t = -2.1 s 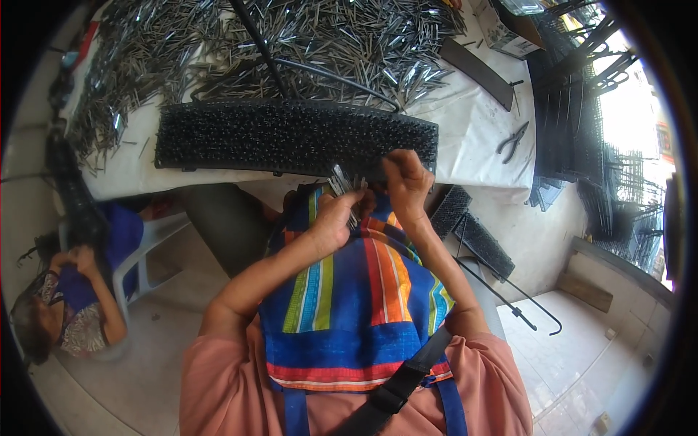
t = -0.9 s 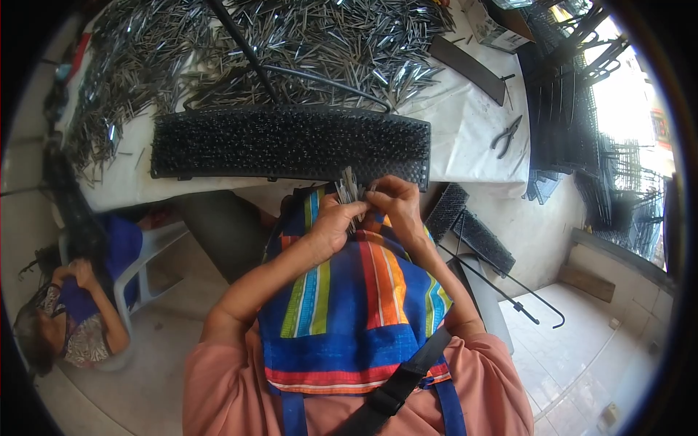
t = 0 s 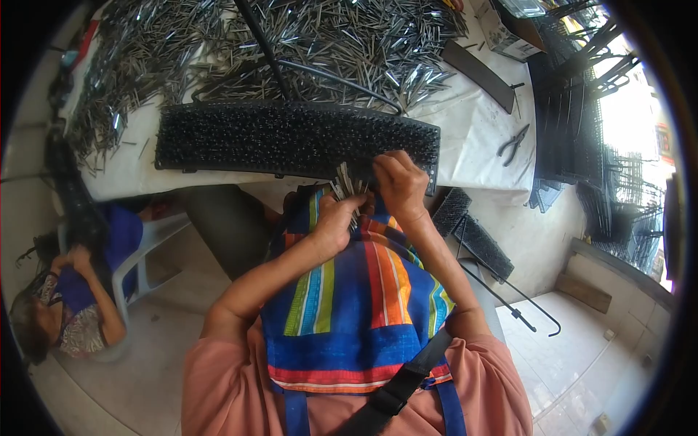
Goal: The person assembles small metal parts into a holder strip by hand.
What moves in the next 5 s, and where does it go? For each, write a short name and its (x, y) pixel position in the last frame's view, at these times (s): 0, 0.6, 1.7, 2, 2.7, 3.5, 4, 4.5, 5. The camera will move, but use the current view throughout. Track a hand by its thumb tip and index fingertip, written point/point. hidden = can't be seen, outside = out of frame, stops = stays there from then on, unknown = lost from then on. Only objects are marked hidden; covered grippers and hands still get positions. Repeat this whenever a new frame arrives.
bunch of thin metal pins: (349, 190) (363, 202) (358, 197) (356, 203) (353, 197) (350, 196) (341, 197) stops
left hand: (364, 196)/(367, 191) (382, 212)/(385, 208) (373, 201)/(376, 194) (370, 210)/(372, 206) (372, 201)/(374, 195) (366, 199)/(369, 191) (356, 199)/(358, 192) (356, 195)/(361, 190) (357, 195)/(361, 186)
right hand: (380, 165)/(380, 159) (375, 198)/(372, 180) (388, 189)/(389, 187) (399, 167)/(401, 167) (384, 186)/(387, 181) (383, 181)/(386, 173) (381, 165)/(383, 161) (369, 171)/(366, 162) (369, 184)/(369, 175)

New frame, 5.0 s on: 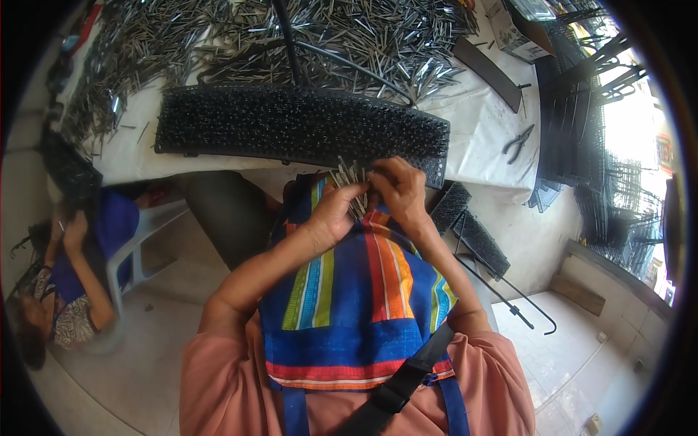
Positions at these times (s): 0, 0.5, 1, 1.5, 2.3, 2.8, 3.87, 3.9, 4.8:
bunch of thin metal pins: (351, 183) (353, 181) (355, 184) (354, 184) (356, 185) (355, 185) (359, 185) (360, 185) (327, 187)
left hand: (364, 184)/(369, 176) (366, 187)/(370, 178) (369, 191)/(371, 180) (370, 190)/(371, 179) (372, 191)/(374, 179) (375, 195)/(375, 180) (373, 190)/(378, 181) (373, 190)/(378, 181) (343, 190)/(344, 181)
right hand: (377, 174)/(378, 165) (378, 179)/(378, 175) (399, 155)/(401, 154) (385, 169)/(386, 162) (390, 165)/(394, 160) (388, 163)/(394, 156) (395, 162)/(397, 157) (394, 163)/(396, 157) (350, 180)/(350, 177)

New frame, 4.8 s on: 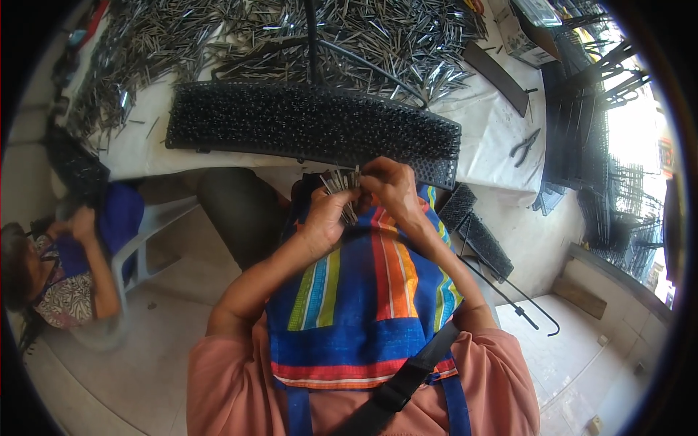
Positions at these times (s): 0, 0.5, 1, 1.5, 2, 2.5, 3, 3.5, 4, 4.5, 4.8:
bunch of thin metal pins: (341, 186) (333, 184) (336, 184) (341, 204) (339, 196) (340, 193) (341, 190) (340, 191) (347, 191) stops
left hand: (358, 190)/(359, 181) (350, 187)/(350, 178) (353, 187)/(352, 179) (362, 215)/(363, 204) (355, 203)/(355, 194) (359, 203)/(362, 193) (361, 195)/(364, 187) (359, 192)/(361, 186) (363, 199)/(367, 194) (364, 197)/(367, 192) (368, 199)/(373, 192)
right hand: (366, 180)/(365, 177) (374, 151)/(375, 148) (358, 151)/(358, 145) (359, 154)/(359, 150) (359, 156)/(356, 153) (368, 189)/(368, 188) (368, 180)/(367, 181) (379, 170)/(379, 170) (377, 159)/(379, 153) (369, 158)/(370, 154) (368, 164)/(368, 161)

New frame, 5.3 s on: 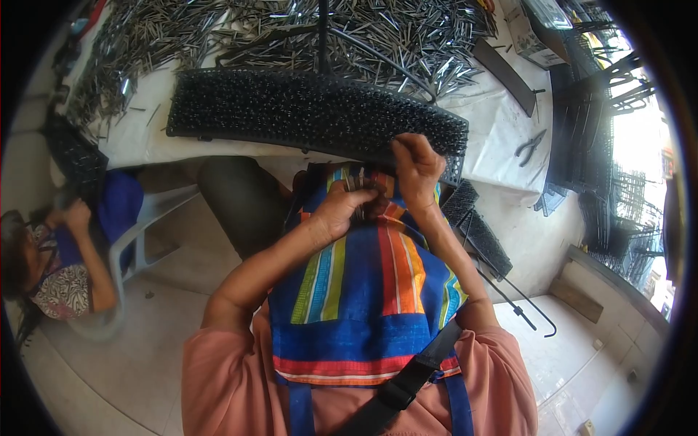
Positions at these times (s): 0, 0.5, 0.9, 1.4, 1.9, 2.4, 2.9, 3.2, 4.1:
bunch of thin metal pins: (357, 183) (356, 183) (353, 181) (364, 193) (374, 189) (371, 185) stops
left hand: (374, 191)/(380, 187) (373, 193)/(379, 184) (373, 189)/(378, 182) (381, 201)/(386, 193) (388, 200)/(391, 199) (385, 196)/(392, 184) (383, 191)/(387, 178) (384, 186)/(386, 175) (385, 183)/(389, 174)
right hand: (398, 144)/(399, 141) (381, 167)/(383, 159) (382, 176)/(386, 175) (388, 152)/(392, 148) (384, 178)/(385, 171) (402, 157)/(404, 152) (399, 167)/(395, 149) (400, 172)/(394, 147) (413, 158)/(415, 153)

